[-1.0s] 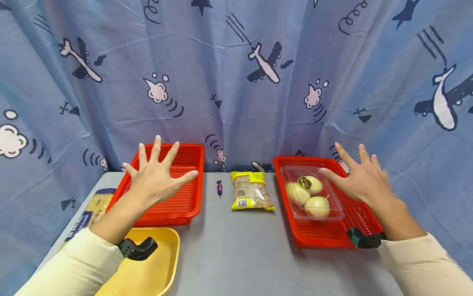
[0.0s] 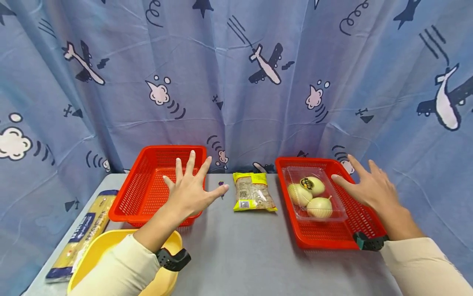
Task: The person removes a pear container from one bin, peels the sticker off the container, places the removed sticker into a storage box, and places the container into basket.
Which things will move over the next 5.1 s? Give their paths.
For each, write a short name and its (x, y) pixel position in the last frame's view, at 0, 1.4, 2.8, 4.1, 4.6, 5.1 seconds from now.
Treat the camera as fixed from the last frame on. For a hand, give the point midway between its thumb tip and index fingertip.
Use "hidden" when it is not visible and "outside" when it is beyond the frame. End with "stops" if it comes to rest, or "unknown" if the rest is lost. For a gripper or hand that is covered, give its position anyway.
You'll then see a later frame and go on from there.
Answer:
left hand: (227, 170) (261, 193) (308, 215) (317, 223) stops
right hand: (351, 165) (352, 176) (351, 179) (347, 180) unknown

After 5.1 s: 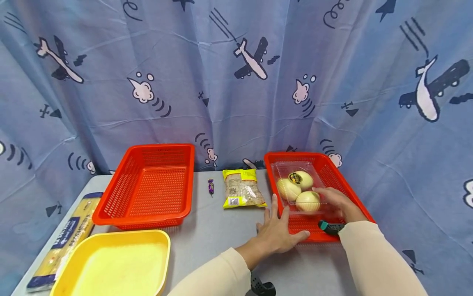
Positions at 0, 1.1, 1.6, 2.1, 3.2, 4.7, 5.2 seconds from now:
clear plastic container of pears: (301, 189) (318, 182) (323, 178) (325, 180) (298, 189) (233, 231) (227, 237)
round black and yellow sticker: (296, 178) (311, 169) (319, 164) (320, 165) (294, 171) (230, 217) (224, 222)
left hand: (306, 217) (306, 218) (305, 218) (304, 212) (287, 187) (215, 239) (210, 243)
right hand: (320, 191) (346, 182) (355, 181) (360, 182) (337, 191) (268, 237) (259, 242)

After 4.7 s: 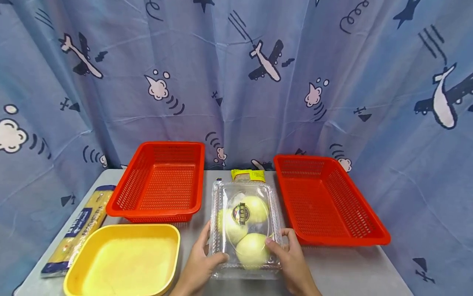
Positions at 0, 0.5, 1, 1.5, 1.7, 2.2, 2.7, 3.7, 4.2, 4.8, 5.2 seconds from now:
clear plastic container of pears: (245, 227) (238, 233) (235, 237) (235, 236) stops
round black and yellow sticker: (241, 214) (234, 220) (230, 223) (230, 222) (230, 222) (227, 219) stops
left hand: (226, 235) (220, 239) (217, 244) (217, 244) (217, 243) (215, 239) stops
right hand: (278, 236) (269, 240) (265, 242) (264, 242) (264, 241) (265, 239) (265, 239) (271, 222) (251, 205) (235, 206) (232, 210)

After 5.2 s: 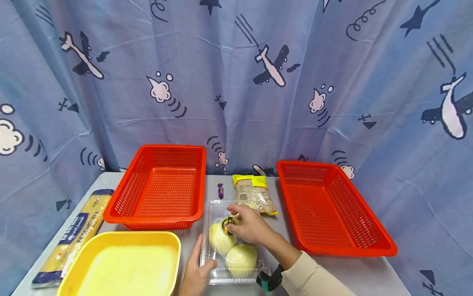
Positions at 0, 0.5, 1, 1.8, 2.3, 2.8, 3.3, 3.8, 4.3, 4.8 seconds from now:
round black and yellow sticker: (228, 226) (228, 226) (229, 227) (236, 222) (241, 224) (239, 224) stops
left hand: (216, 247) (217, 247) (217, 247) (217, 246) (216, 247) (217, 244) (216, 245) (189, 252) (134, 257) (117, 255)
right hand: (235, 217) (233, 218) (238, 221) (250, 219) (255, 220) (252, 220) stops

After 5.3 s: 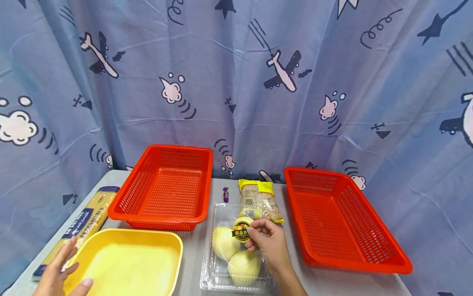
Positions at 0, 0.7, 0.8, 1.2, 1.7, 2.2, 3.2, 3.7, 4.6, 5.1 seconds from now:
round black and yellow sticker: (242, 232) (242, 232) (242, 232) (242, 232) (241, 232) (244, 230) (238, 231) (222, 232) (173, 235) (151, 244)
left hand: (95, 255) (84, 262) (86, 263) (95, 266) (100, 272) (100, 272) (86, 271) (85, 271) (97, 274) (99, 274)
right hand: (256, 227) (256, 228) (256, 228) (256, 228) (256, 228) (259, 226) (254, 228) (238, 228) (190, 230) (167, 239)

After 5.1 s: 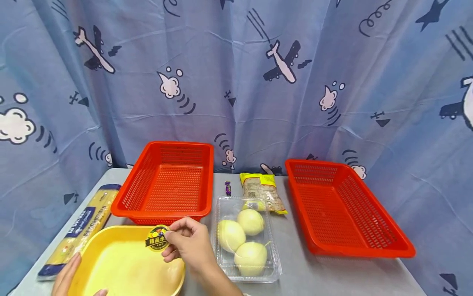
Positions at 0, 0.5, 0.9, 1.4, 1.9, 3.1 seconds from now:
round black and yellow sticker: (158, 238) (144, 248) (135, 253) (132, 262) (133, 268) (134, 272)
left hand: (105, 272) (105, 271) (105, 270) (104, 270) (106, 268) (92, 269)
right hand: (174, 233) (160, 241) (152, 246) (148, 256) (148, 258) (180, 241)

